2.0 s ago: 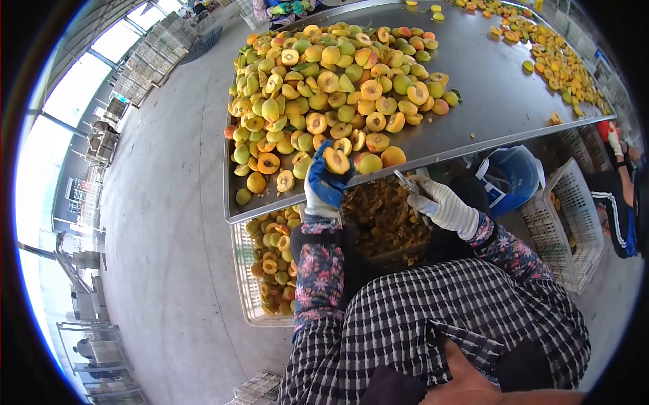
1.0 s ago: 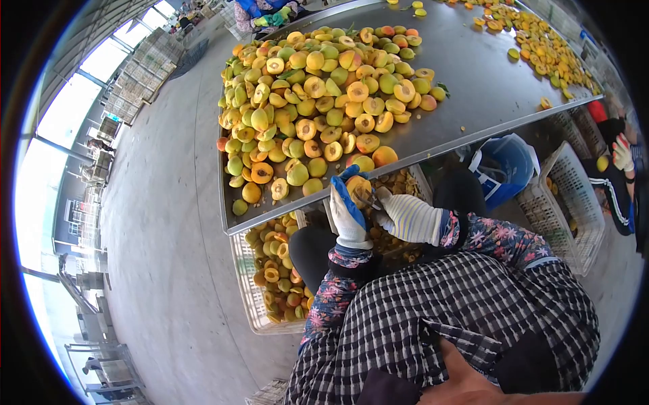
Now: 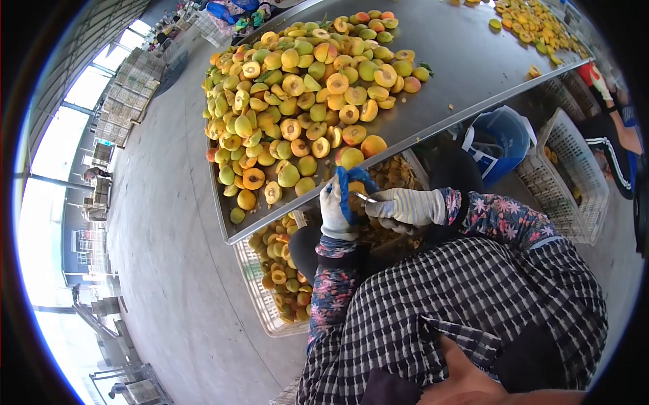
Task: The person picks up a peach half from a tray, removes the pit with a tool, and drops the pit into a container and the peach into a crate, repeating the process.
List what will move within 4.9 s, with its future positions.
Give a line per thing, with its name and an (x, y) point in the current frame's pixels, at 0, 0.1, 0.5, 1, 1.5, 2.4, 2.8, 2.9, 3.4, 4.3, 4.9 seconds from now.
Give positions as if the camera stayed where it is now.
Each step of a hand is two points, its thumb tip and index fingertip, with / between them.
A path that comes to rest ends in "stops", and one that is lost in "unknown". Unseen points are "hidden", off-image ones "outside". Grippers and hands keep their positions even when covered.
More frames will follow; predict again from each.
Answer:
metal pitting tool: (366, 198) (366, 199) (372, 201) (393, 217) (401, 168) (521, 162) (381, 171) (371, 181) (368, 189) (371, 203) (374, 201)
yellow-green blushed peach half: (351, 159) (351, 159) (351, 159) (351, 159) (348, 152) (341, 175) (342, 183) (345, 183) (353, 184) (358, 194) (364, 196)
left hand: (340, 169)/(364, 178) (339, 168)/(363, 178) (343, 173)/(357, 176) (292, 195)/(278, 190) (349, 143)/(340, 139) (316, 167)/(332, 152) (317, 179)/(330, 156) (321, 179)/(332, 155) (333, 186)/(342, 160) (333, 173)/(355, 176) (360, 182)/(360, 169)
right hand: (365, 210)/(372, 221) (366, 209)/(373, 222) (379, 206)/(383, 226) (406, 227)/(402, 215) (409, 181)/(404, 190) (568, 222)/(530, 227) (380, 193)/(379, 182) (376, 200)/(377, 186) (371, 205)/(377, 193) (376, 213)/(374, 197) (374, 215)/(368, 205)

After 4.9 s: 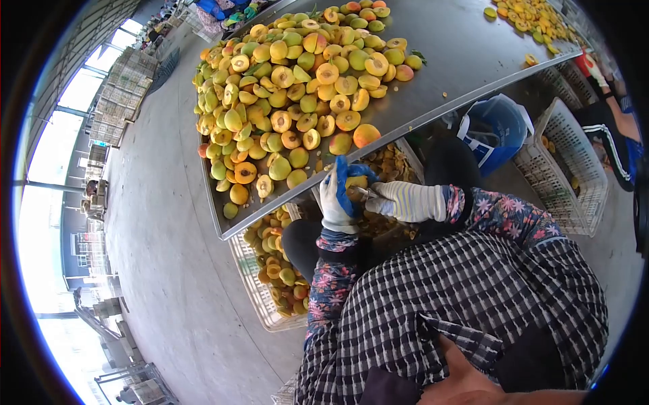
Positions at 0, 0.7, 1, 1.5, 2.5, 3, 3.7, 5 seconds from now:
metal pitting tool: (366, 192) (372, 199) (392, 206) (374, 205) (385, 192) (382, 195) (352, 185) (362, 169)
yellow-green blushed peach half: (356, 187) (356, 192) (277, 219) (323, 199) hidden hidden hidden hidden
large green peach half: (280, 168) (280, 168) (280, 168) (280, 168) (280, 168) (277, 162) (326, 185) (341, 185)
left hand: (351, 173)/(351, 160) (339, 163)/(351, 165) (260, 201)/(274, 202) (292, 180)/(316, 178) (253, 216)/(249, 215) (289, 162)/(266, 156) (292, 176)/(313, 160) (318, 176)/(337, 161)
right hand: (366, 207)/(361, 196) (380, 209)/(384, 221) (397, 217)/(399, 205) (385, 209)/(379, 194) (397, 200)/(395, 184) (394, 206)/(396, 190) (361, 205)/(355, 188) (367, 184)/(366, 171)

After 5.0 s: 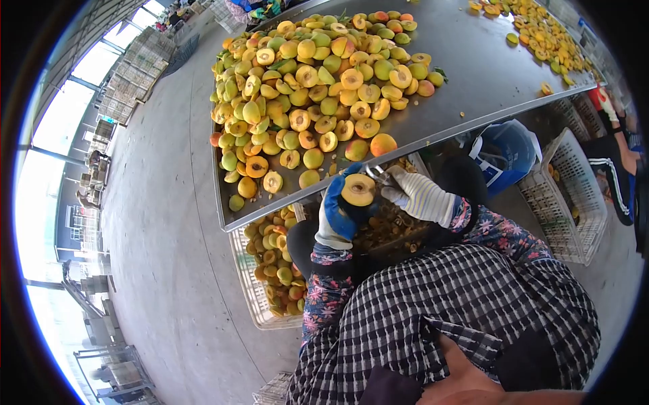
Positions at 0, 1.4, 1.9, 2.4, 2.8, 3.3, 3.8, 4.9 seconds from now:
metal pitting tool: (380, 176) (380, 203) (378, 207) (375, 203) (374, 206) (378, 203) (382, 208) (389, 213)
large green peach half: (358, 189) (364, 197) (365, 194) (369, 194) (371, 193) (375, 195) (380, 199) (382, 207)
left hand: (337, 178)/(356, 166) (340, 178)/(358, 177) (342, 182)/(354, 174) (349, 179)/(367, 179) (339, 179)/(368, 176) (352, 172)/(377, 181) (361, 172)/(381, 185) (357, 180)/(383, 191)
right hand: (384, 192)/(383, 179) (386, 214)/(386, 197) (374, 221)/(372, 210) (374, 215)/(375, 214) (373, 217)/(369, 206) (380, 215)/(377, 210) (384, 222)/(384, 219) (386, 219)/(391, 234)

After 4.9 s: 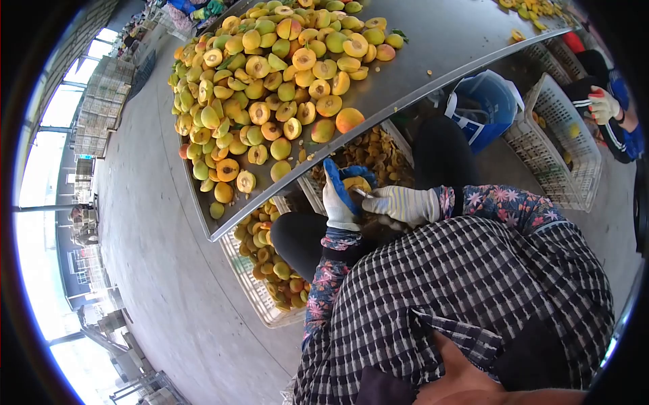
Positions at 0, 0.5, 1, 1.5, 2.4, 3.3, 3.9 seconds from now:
metal pitting tool: (364, 194) (368, 193) (374, 178) (385, 186) (369, 173) (359, 167) (352, 172)
large green peach half: (356, 188) (362, 186) (328, 196) hidden hidden hidden hidden
yellow-green peach half: (281, 171) (281, 171) (281, 171) (281, 171) (289, 172) (321, 177) (330, 178)
left hand: (325, 165)/(355, 171) (336, 159)/(363, 169) (295, 178)/(319, 175) (240, 191)/(235, 190) (265, 169)/(281, 154) (296, 173)/(312, 159) (331, 169)/(321, 154)
right hand: (362, 201)/(371, 216) (366, 201)/(375, 215) (382, 191)/(384, 195) (395, 196)/(382, 177) (385, 190)/(365, 164) (370, 183)/(351, 157) (365, 187)/(365, 170)

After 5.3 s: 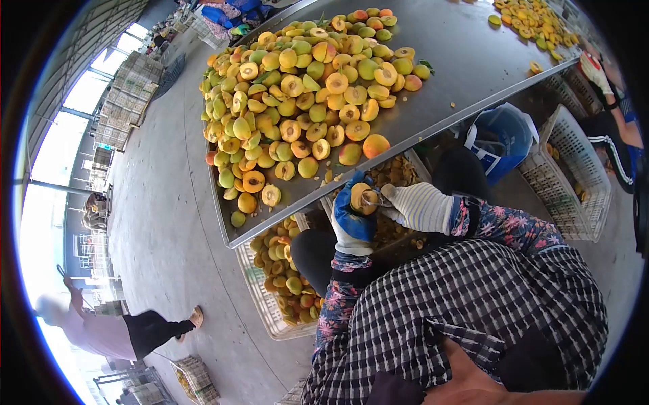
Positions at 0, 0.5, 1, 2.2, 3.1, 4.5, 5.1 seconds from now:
metal pitting tool: (377, 199) (379, 207) (381, 206) (375, 205) (386, 207) (361, 196) (370, 205)
yellow-green peach half: (363, 198) (362, 201) (366, 186) (363, 194) (332, 203) hidden hidden
small green peach half: (308, 167) (308, 167) (308, 167) (308, 167) (308, 167) (346, 191) (354, 198)
left hand: (371, 192)/(365, 179) (337, 187)/(361, 182) (344, 185)/(346, 176) (351, 176)/(366, 177) (302, 189)/(319, 186) (357, 184)/(341, 168) (324, 186)/(345, 172)
right hand: (387, 206)/(389, 200) (393, 214)/(389, 201) (383, 218)/(370, 202) (374, 220)/(369, 203) (393, 219)/(396, 215) (367, 207)/(370, 191) (375, 212)/(375, 208)

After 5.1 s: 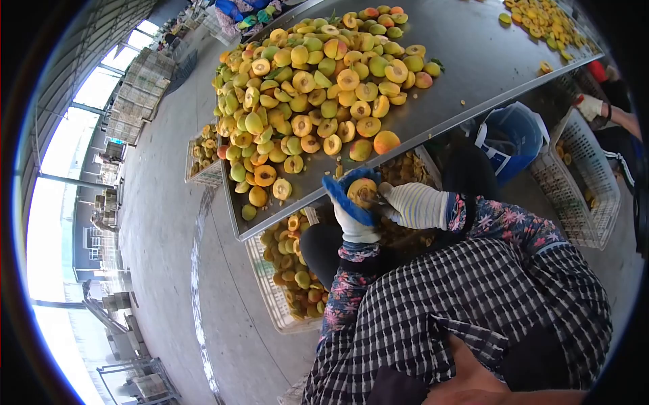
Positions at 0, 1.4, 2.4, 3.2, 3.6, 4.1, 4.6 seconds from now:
metal pitting tool: (378, 200) (409, 215) (379, 194) (380, 191) (384, 191) (383, 200) (389, 199)
pale yellow peach half: (282, 188) (282, 188) (362, 184) (365, 179) (371, 186) (378, 194) (383, 189)
left hand: (333, 180)/(354, 167) (273, 193)/(262, 194) (330, 174)/(355, 159) (347, 176)/(357, 160) (336, 171)/(371, 166) (364, 174)/(377, 179) (367, 166)/(385, 172)
right hand: (383, 207)/(383, 204) (421, 224)/(409, 205) (386, 203)/(390, 188) (384, 203)/(381, 194) (388, 204)/(384, 195) (386, 205)/(388, 223) (392, 196)/(393, 221)

